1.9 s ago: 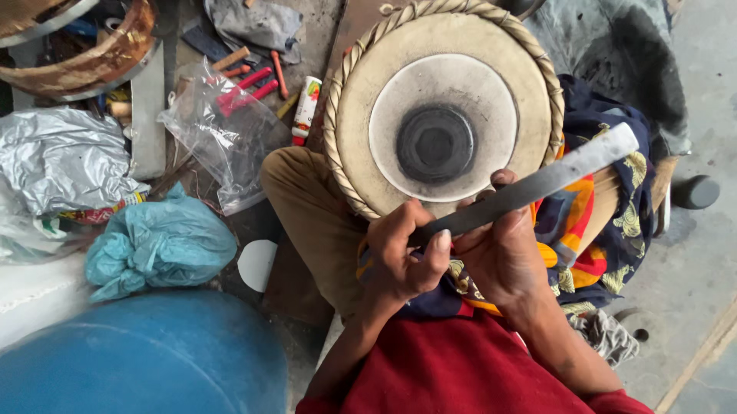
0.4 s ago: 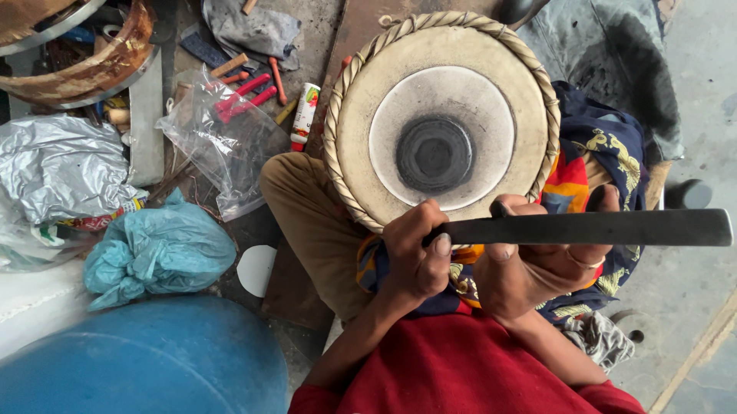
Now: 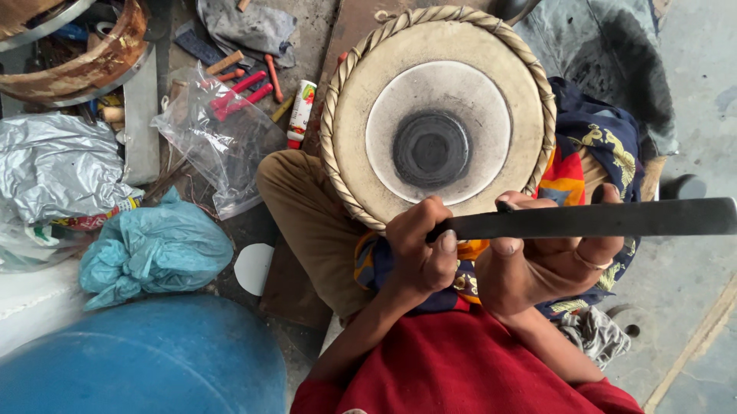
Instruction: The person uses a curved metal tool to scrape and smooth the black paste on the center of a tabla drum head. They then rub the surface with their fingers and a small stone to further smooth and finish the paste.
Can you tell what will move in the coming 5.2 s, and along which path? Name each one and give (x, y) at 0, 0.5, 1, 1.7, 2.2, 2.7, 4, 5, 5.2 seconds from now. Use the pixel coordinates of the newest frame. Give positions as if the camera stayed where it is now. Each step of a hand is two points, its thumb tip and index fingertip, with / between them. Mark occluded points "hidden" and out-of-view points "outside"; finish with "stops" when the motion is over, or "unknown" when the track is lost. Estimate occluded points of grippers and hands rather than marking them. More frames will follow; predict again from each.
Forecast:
flexible metal scraper strip: (582, 221) (570, 200) (560, 194) (519, 259) (467, 197) (496, 204) (458, 136) (458, 141) (456, 154)
left hand: (452, 231)/(445, 226) (449, 220)/(440, 222) (451, 213)/(438, 209) (499, 259)/(482, 245) (419, 214)/(395, 216) (441, 216)/(418, 214) (401, 150)/(409, 133) (395, 156)/(400, 141) (394, 168)/(401, 151)
right hand: (508, 223)/(617, 192) (507, 221)/(585, 156) (547, 217)/(500, 159) (526, 265)/(529, 246) (657, 105)/(656, 90) (707, 123)/(704, 97) (513, 175)/(520, 176) (511, 176)/(517, 178) (506, 187)/(512, 187)

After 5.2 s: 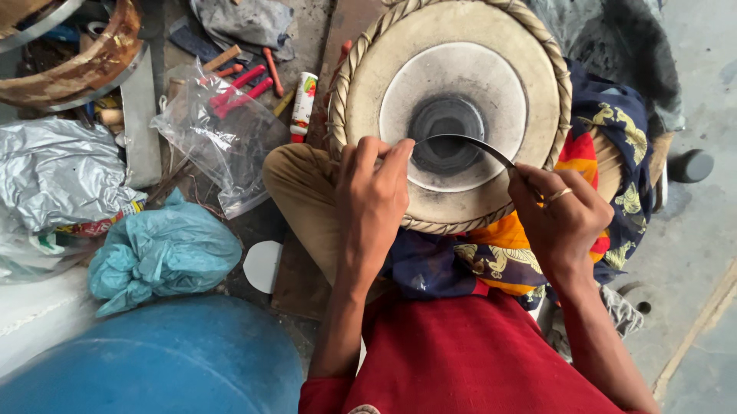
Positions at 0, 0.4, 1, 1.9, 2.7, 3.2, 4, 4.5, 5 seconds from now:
flexible metal scraper strip: (466, 139) (464, 129) (481, 136) (607, 81) (313, 85) (302, 113) hidden hidden hidden
left hand: (404, 156)/(412, 138) (401, 153)/(408, 135) (409, 166)/(412, 148) (481, 175)/(481, 159) (310, 166)/(314, 158) (318, 147)/(321, 147) (324, 126)/(322, 124) (295, 45)/(296, 51) (436, 14)/outside
right hand: (518, 171)/(523, 170) (518, 163)/(526, 159) (550, 149)/(573, 142) (532, 128)/(613, 83) (706, 46)/(696, 33) (544, 155)/(542, 117) (455, 197)/(454, 144) (451, 197)/(449, 147) (454, 189)/(458, 138)

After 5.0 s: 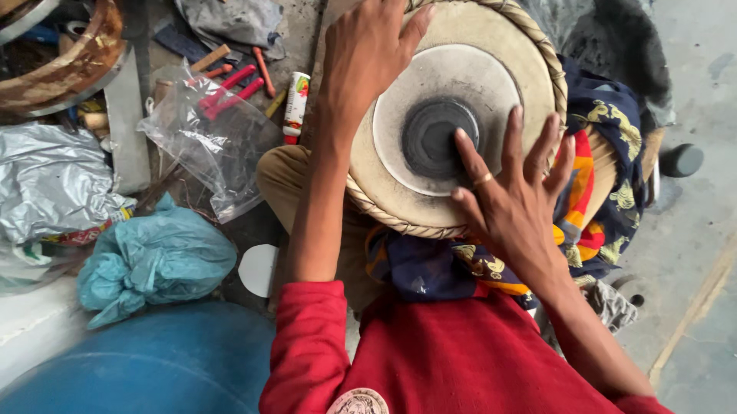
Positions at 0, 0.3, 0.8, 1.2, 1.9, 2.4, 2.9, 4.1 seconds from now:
right hand: (451, 189)/(454, 138) (440, 188)/(442, 138) (452, 179)/(449, 134) (441, 195)/(440, 148) (446, 182)/(447, 131) (439, 188)/(440, 135) (437, 191)/(438, 141) (433, 192)/(437, 142)

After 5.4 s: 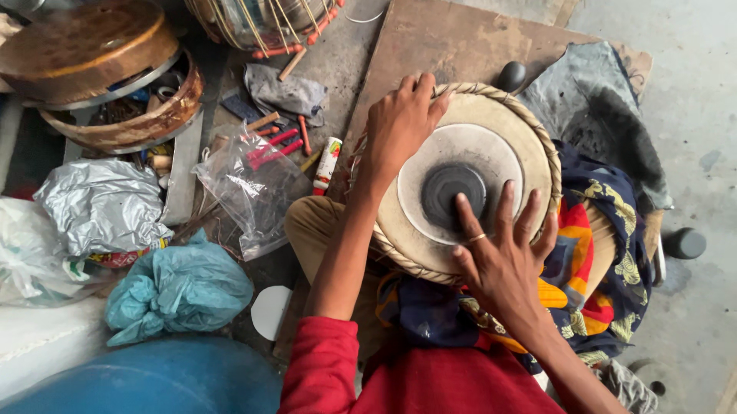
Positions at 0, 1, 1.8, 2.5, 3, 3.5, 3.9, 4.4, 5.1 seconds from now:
left hand: (449, 97)/(427, 89) (448, 91)/(429, 74) unknown
right hand: (455, 242)/(457, 199) (447, 245)/(450, 200) (508, 214)/(512, 181) (508, 217)/(556, 177) (515, 182)/(577, 135) (481, 216)/(562, 168) (486, 215)/(553, 170) (485, 213)/(539, 178) (488, 214)/(526, 184)

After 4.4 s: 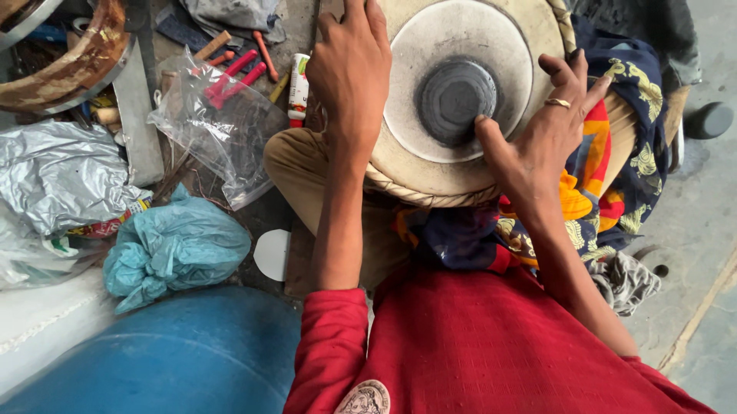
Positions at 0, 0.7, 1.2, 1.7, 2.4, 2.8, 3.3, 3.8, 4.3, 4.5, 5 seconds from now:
right hand: (486, 119)/(548, 67) (489, 120)/(533, 78) (491, 115)/(534, 82) (498, 113)/(537, 82) (508, 101)/(535, 82) (585, 116)/(578, 103) (495, 113)/(521, 71) (484, 150)/(482, 117) (483, 160)/(479, 122) (491, 151)/(508, 109) (469, 132)/(526, 67)

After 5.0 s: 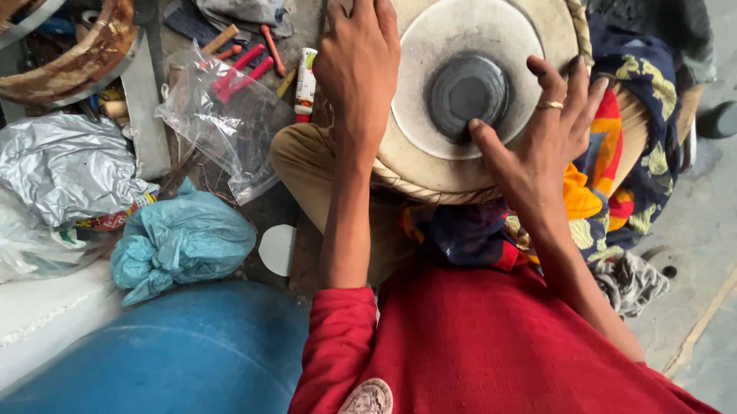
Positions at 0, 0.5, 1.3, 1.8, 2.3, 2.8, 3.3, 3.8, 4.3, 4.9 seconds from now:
left hand: outside/(362, 1) outside/(361, 3) (375, 2)/outside (374, 2)/(357, 4) (375, 2)/(357, 9) (376, 1)/(357, 8) (378, 1)/(356, 10) outside/(364, 18) outside/(364, 12) outside/(360, 0)
right hand: (476, 129)/(537, 63) (482, 124)/(516, 76) (541, 112)/(536, 97) (501, 157)/(490, 117) (468, 171)/(458, 128) (469, 162)/(458, 118) (465, 159)/(458, 110) (462, 152)/(458, 103) (464, 139)/(458, 90) (486, 139)/(484, 87)

